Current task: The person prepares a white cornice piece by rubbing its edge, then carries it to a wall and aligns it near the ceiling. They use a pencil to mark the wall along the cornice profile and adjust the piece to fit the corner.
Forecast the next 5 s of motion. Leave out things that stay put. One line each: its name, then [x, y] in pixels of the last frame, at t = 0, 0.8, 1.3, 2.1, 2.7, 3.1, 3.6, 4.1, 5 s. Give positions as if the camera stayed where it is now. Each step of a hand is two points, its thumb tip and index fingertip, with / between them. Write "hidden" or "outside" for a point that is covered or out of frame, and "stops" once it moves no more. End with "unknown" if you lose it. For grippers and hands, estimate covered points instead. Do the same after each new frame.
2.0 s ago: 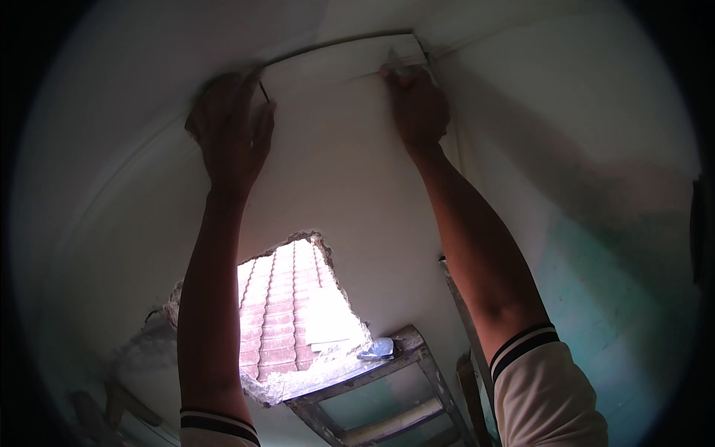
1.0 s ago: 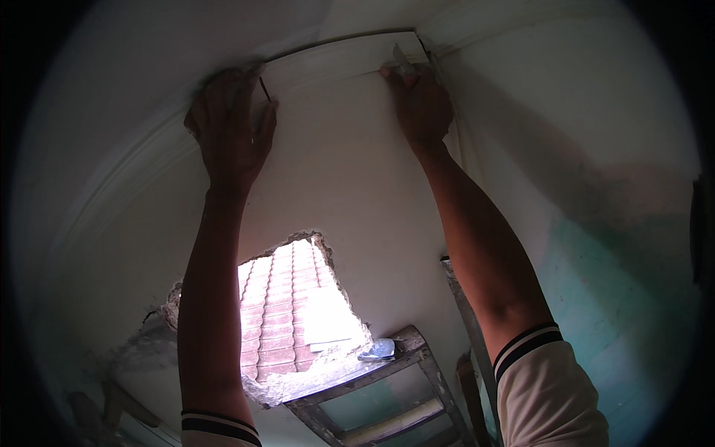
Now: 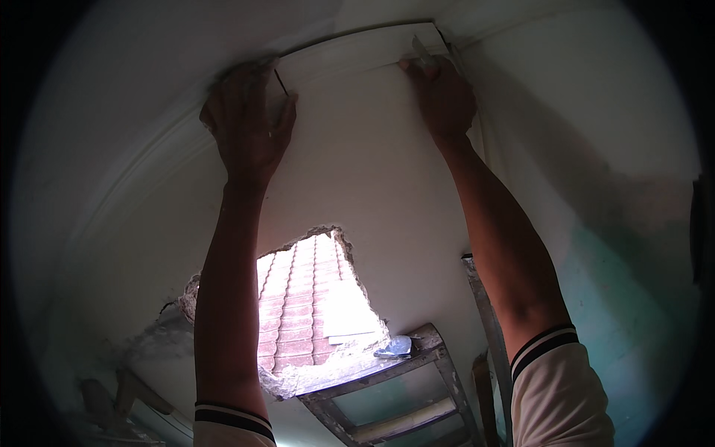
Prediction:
right hand: [403, 65]/[430, 77] [401, 66]/[426, 73] [399, 66]/[424, 73] [393, 67]/[428, 41] [392, 66]/[432, 40] [394, 63]/[432, 41] [395, 64]/[425, 57] [395, 67]/[414, 67] [396, 67]/[424, 68]

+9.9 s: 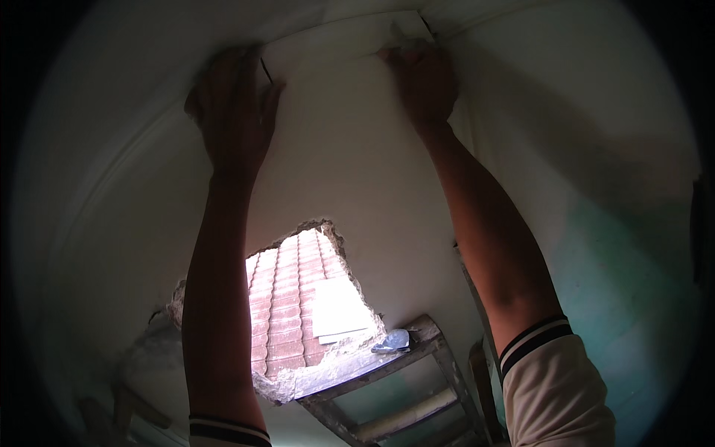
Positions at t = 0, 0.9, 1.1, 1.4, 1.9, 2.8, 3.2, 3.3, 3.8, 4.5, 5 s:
left hand: [279, 82]/[258, 49] [278, 85]/[257, 50] [279, 83]/[258, 49] [277, 84]/[256, 48] [277, 84]/[256, 49] [280, 84]/[256, 50] [278, 86]/[255, 51] [278, 84]/[255, 50] [277, 85]/[252, 51] [276, 89]/[267, 57] [276, 88]/[275, 54]

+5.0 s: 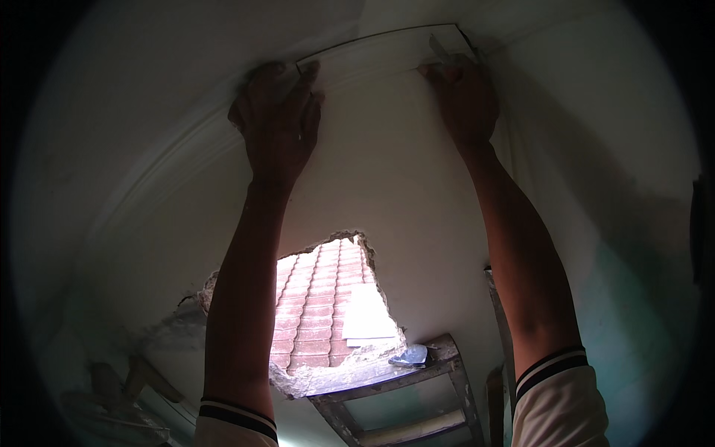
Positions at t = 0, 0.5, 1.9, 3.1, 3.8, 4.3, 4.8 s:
red-handled utility knife: [445, 57] [442, 57] [442, 56] [449, 56] [459, 55] stops
left hand: [316, 100]/[314, 68] [314, 101]/[312, 68] [314, 98]/[311, 66] [319, 100]/[321, 73] [396, 135]/[379, 95] stops
right hand: [423, 71]/[447, 71] [420, 75]/[446, 77] [422, 71]/[449, 71] [421, 72]/[445, 69] [426, 71]/[461, 73] [433, 69]/[469, 80] [432, 71]/[467, 81]

